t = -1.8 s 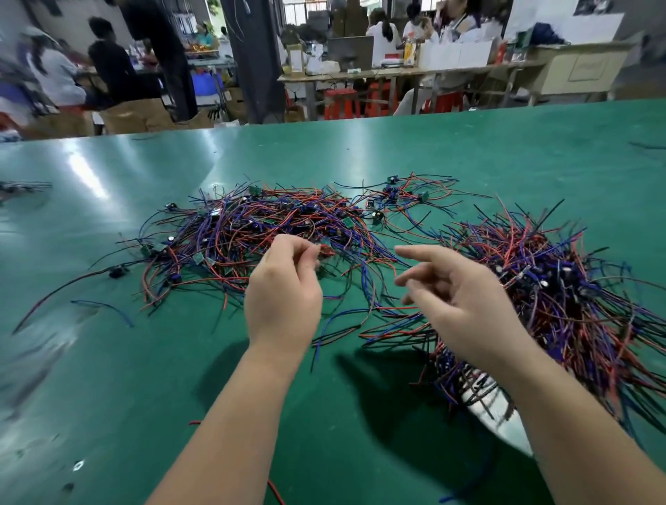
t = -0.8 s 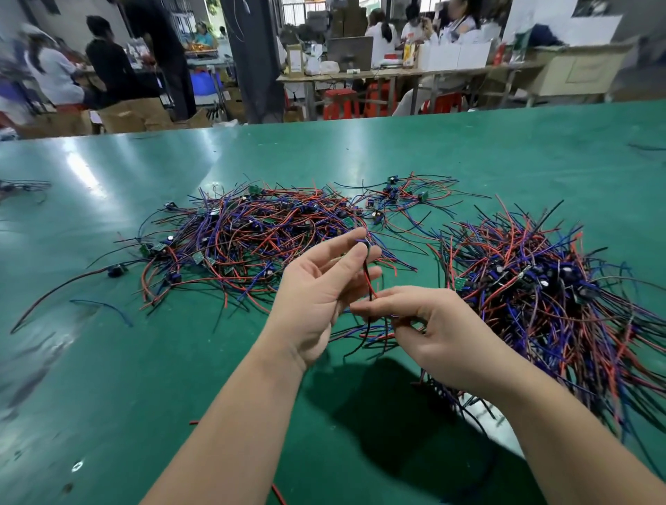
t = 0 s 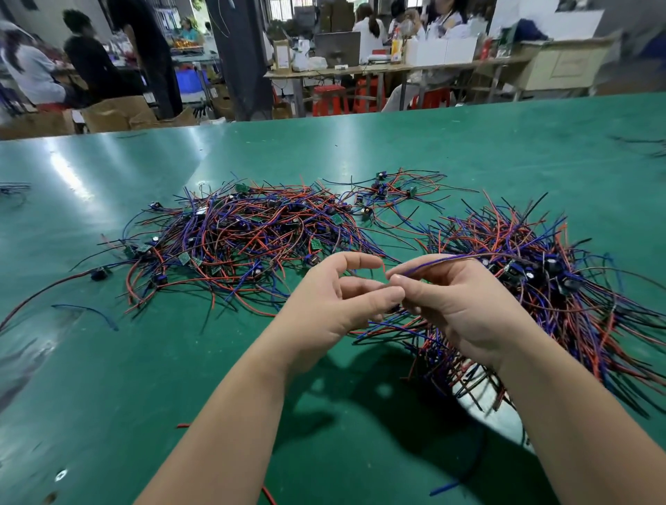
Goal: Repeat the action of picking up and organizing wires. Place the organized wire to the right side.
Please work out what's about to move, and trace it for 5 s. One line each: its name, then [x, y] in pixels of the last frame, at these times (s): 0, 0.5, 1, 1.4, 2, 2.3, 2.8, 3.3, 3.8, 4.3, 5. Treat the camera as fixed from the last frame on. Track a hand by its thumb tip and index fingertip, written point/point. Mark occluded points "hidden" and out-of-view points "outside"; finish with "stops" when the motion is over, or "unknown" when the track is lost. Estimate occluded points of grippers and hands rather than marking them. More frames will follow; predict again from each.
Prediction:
small circuit board with red, black and blue wires: [396, 300] [387, 333] [380, 339] [379, 267] [397, 268] [388, 280] [417, 265] [403, 298] [401, 333] [359, 283] [508, 255]
left hand: [408, 304]/[383, 267] [389, 334]/[404, 319] [383, 339]/[410, 340] [378, 280]/[370, 254] [397, 291]/[389, 262] [344, 258]/[383, 272] [362, 341]/[416, 287] [398, 279]/[419, 293] [415, 340]/[409, 332] [368, 270]/[370, 278] [249, 282]/[238, 275]
right hand: [395, 288]/[387, 280] [459, 246]/[451, 249] [468, 223]/[456, 233] [418, 260]/[407, 252] [419, 252]/[414, 251] [416, 275]/[408, 270] [445, 255]/[440, 246] [427, 280]/[424, 272] [465, 223]/[458, 238] [487, 207]/[478, 204] [486, 251]/[505, 212]

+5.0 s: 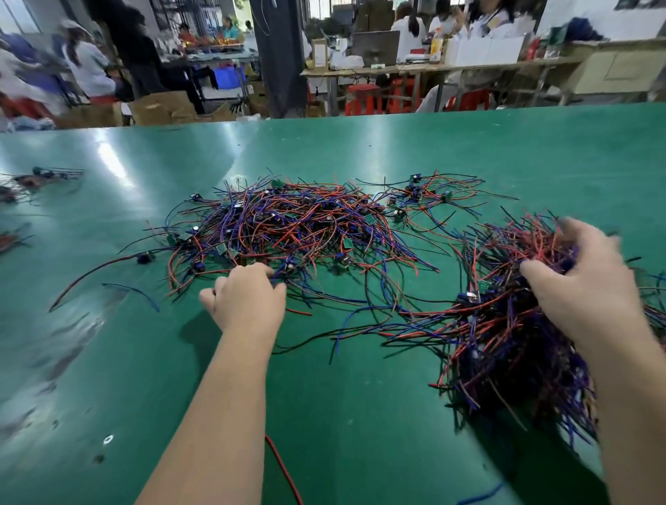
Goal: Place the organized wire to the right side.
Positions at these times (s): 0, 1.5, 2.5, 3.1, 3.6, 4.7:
small circuit board with red, black and blue wires: [283, 271] [399, 250] [443, 313] [442, 347] [427, 298] [437, 290]
left hand: [281, 277]/[270, 269] [373, 240]/[407, 253] [447, 310]/[433, 306] [446, 357]/[448, 353] [432, 290]/[445, 274] [446, 309]/[434, 302]
right hand: [527, 262]/[551, 223] [418, 299]/[407, 269] [439, 286]/[437, 283] [501, 245]/[492, 236] [462, 251]/[442, 258] [433, 277]/[422, 266]

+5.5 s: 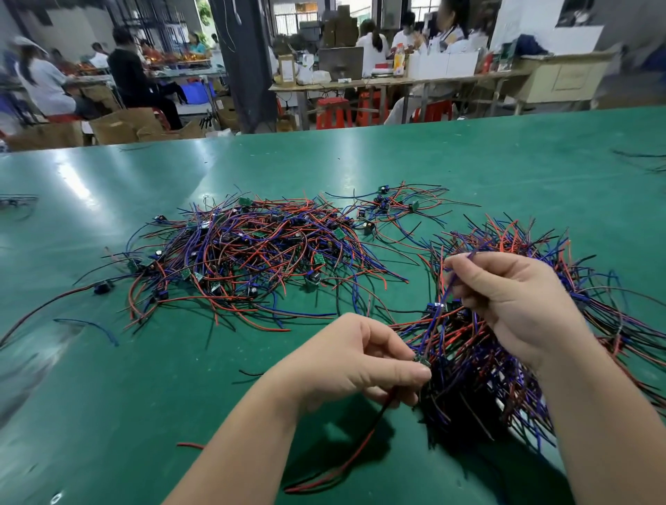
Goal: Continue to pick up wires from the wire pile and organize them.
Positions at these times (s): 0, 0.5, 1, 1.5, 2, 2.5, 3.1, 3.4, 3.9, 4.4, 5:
small circuit board with red, black and blue wires: [420, 364] [406, 379] [388, 305] [492, 270] hidden hidden hidden hidden hidden hidden hidden
small circuit board with red, black and blue wires: hidden hidden hidden hidden [329, 289] [388, 270] [426, 238] [429, 121] [355, 252] [306, 179] [353, 196]
left hand: [428, 375]/[413, 368] [410, 388]/[401, 378] [384, 292]/[400, 314] [359, 301]/[348, 280] [326, 281]/[333, 278] [374, 336]/[417, 321] [326, 316]/[347, 317] [284, 306]/[296, 291] [308, 301]/[314, 291] [385, 324]/[377, 294] [361, 278]/[371, 296]
right hand: [453, 261]/[444, 275] [476, 237]/[459, 254] [380, 321]/[373, 287] [471, 267]/[466, 240] [438, 275]/[426, 257] [408, 284]/[395, 266] [441, 272]/[435, 241] [429, 142]/[431, 115] [350, 259]/[354, 254] [326, 189]/[335, 187] [382, 200]/[398, 203]

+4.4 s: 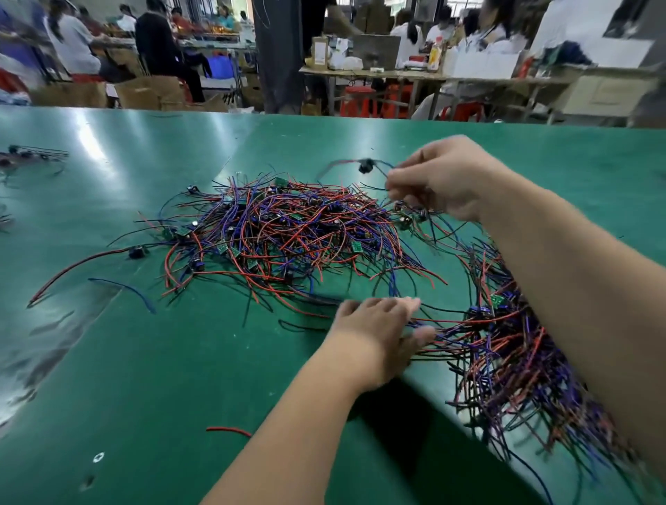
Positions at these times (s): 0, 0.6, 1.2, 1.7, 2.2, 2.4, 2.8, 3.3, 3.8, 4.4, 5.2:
small circuit board with red, black and blue wires: [366, 166] [431, 189] [385, 246] [428, 304] [439, 326] [453, 352] [448, 373] [444, 287] [483, 298] [495, 380] [457, 314]
left hand: [429, 325]/[418, 293] [421, 276]/[422, 295] [378, 242]/[385, 225] [444, 324]/[421, 263] [455, 338]/[435, 329] [461, 364]/[455, 345] [462, 371]/[455, 374] [472, 308]/[443, 287] [430, 319]/[475, 300] [500, 386]/[496, 377] [450, 309]/[459, 303]
right hand: [386, 179]/[395, 178] [461, 197]/[482, 202] [395, 308]/[392, 320] [430, 289]/[415, 294] [459, 277]/[462, 286] [511, 239]/[511, 241] [541, 243]/[530, 261] [466, 318]/[449, 293] [495, 290]/[485, 275] [523, 280]/[515, 281] [453, 332]/[446, 303]

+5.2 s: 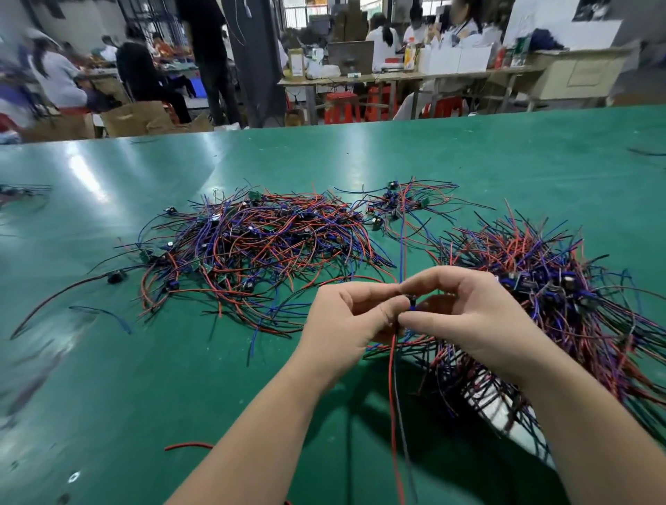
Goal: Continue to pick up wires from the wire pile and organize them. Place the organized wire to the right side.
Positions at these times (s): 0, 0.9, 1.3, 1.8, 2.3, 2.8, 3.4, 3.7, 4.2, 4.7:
small circuit board with red, black and blue wires: [407, 305] [518, 267] hidden hidden hidden hidden hidden hidden hidden hidden
small circuit board with red, black and blue wires: hidden [251, 284] [253, 283] [220, 269] [386, 284] [374, 264] [407, 308] [412, 322] [427, 350] [421, 365]
left hand: [403, 301]/[410, 295] [253, 289]/[242, 285] [236, 253]/[234, 257] [198, 243]/[194, 244] [437, 314]/[446, 305] [357, 252]/[398, 281] [412, 303]/[417, 318] [425, 327]/[419, 334] [437, 371]/[428, 369] [438, 380]/[447, 369]
right hand: [401, 323]/[397, 296] [494, 255]/[487, 232] [461, 267]/[446, 260] [447, 275]/[433, 268] [390, 299]/[381, 274] [396, 315]/[377, 298] [412, 275]/[392, 290] [410, 309]/[404, 307] [457, 258]/[449, 257] [501, 232]/[488, 255]

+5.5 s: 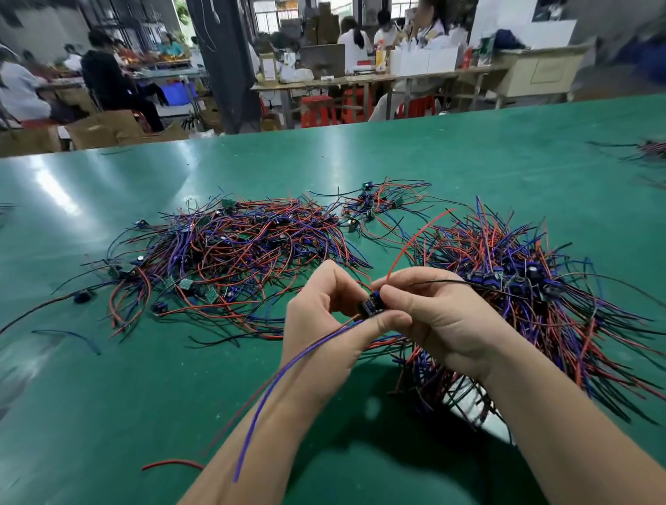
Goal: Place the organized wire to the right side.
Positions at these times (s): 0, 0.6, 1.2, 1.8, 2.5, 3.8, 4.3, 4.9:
small circuit board with red, black and blue wires: [371, 305] [383, 306] [389, 319] [376, 336] [490, 256] hidden hidden hidden
small circuit board with red, black and blue wires: hidden hidden hidden hidden [221, 291] [371, 290] [407, 355] [406, 344]
left hand: [411, 319]/[364, 304] [398, 327]/[392, 326] [390, 319]/[384, 315] [392, 328]/[382, 332] [229, 280]/[221, 270] [367, 288]/[374, 293] [410, 359]/[404, 353] [412, 348]/[406, 347]
right hand: [385, 298]/[385, 294] [386, 289]/[386, 263] [397, 286]/[382, 265] [476, 223]/[471, 214] [490, 249]/[471, 227] [377, 290]/[368, 280] [413, 262]/[408, 267] [406, 287]/[406, 296]

